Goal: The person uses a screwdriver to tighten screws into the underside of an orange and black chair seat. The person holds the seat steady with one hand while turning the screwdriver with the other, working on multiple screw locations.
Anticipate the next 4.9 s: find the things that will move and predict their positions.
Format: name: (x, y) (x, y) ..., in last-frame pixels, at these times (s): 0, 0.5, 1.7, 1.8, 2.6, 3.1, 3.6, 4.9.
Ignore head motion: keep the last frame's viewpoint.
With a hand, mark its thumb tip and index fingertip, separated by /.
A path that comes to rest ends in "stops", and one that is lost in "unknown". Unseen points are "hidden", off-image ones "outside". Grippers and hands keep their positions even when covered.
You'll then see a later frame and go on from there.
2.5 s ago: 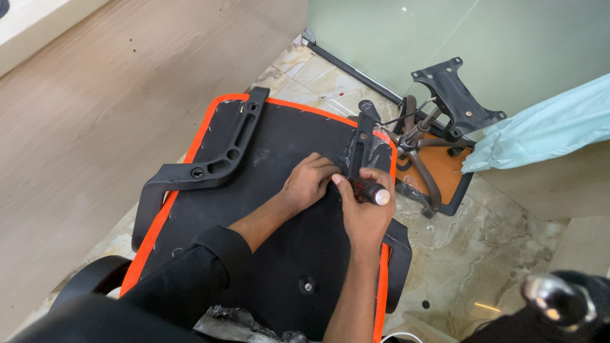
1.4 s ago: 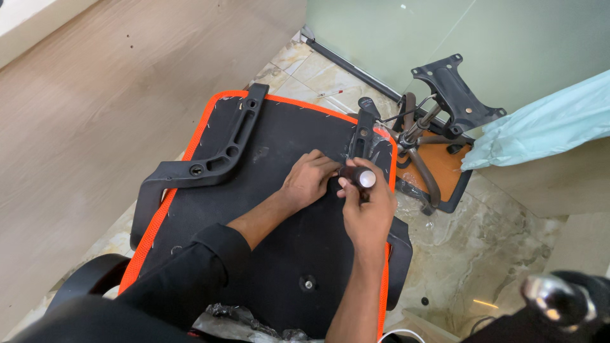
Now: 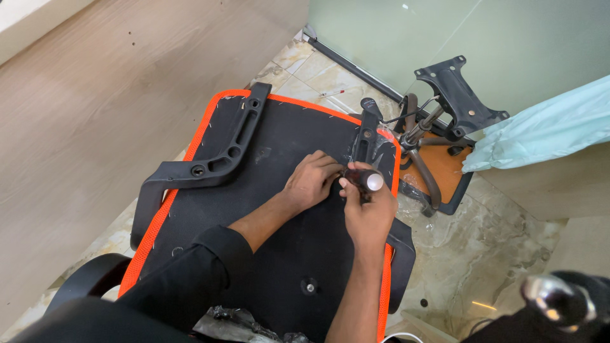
red and black screwdriver: (360, 178) (364, 174) (364, 166) (364, 166) (364, 164) (341, 220) (310, 231) (353, 199)
left hand: (334, 176)/(341, 170) (336, 176)/(342, 169) (333, 177)/(338, 172) (336, 177)/(339, 170) (333, 177)/(338, 170) (317, 184)/(323, 179) (285, 206)/(287, 197) outside/(28, 209)
right hand: (343, 178)/(352, 165) (346, 171)/(360, 163) (344, 164)/(361, 160) (343, 164)/(361, 164) (346, 165)/(359, 168) (331, 234)/(348, 216) (322, 266)/(336, 244) (287, 320)/(310, 285)

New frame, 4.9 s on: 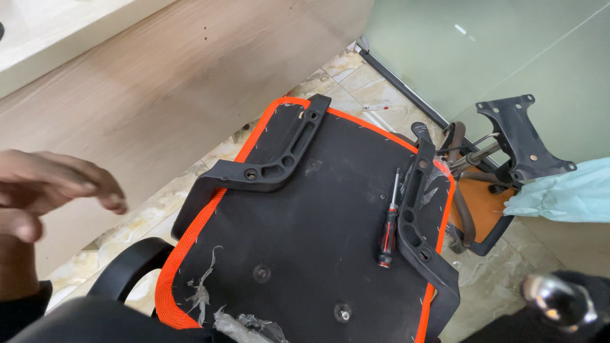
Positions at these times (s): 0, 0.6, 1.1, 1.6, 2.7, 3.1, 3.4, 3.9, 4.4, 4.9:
red and black screwdriver: (391, 219) (391, 219) (391, 219) (370, 216) (418, 187) (420, 186) (413, 176) (404, 172) (408, 166) (407, 175)
left hand: (39, 233)/(92, 196) (80, 228)/(108, 204) (351, 265)/(384, 254) (360, 225)/(378, 210) (365, 193)/(373, 189) (368, 195)/(372, 189) (369, 194)/(371, 188) (368, 194)/(369, 187) (367, 194)/(377, 182) (370, 193)/(372, 186)
right hand: (303, 330)/(330, 297) (309, 328)/(336, 296) (328, 307)/(362, 280) (360, 250)/(400, 237) (399, 182)/(423, 177) (401, 180)/(424, 179) (393, 177)/(412, 166) (384, 174)/(402, 169) (391, 173)/(418, 162) (396, 155)/(391, 166)

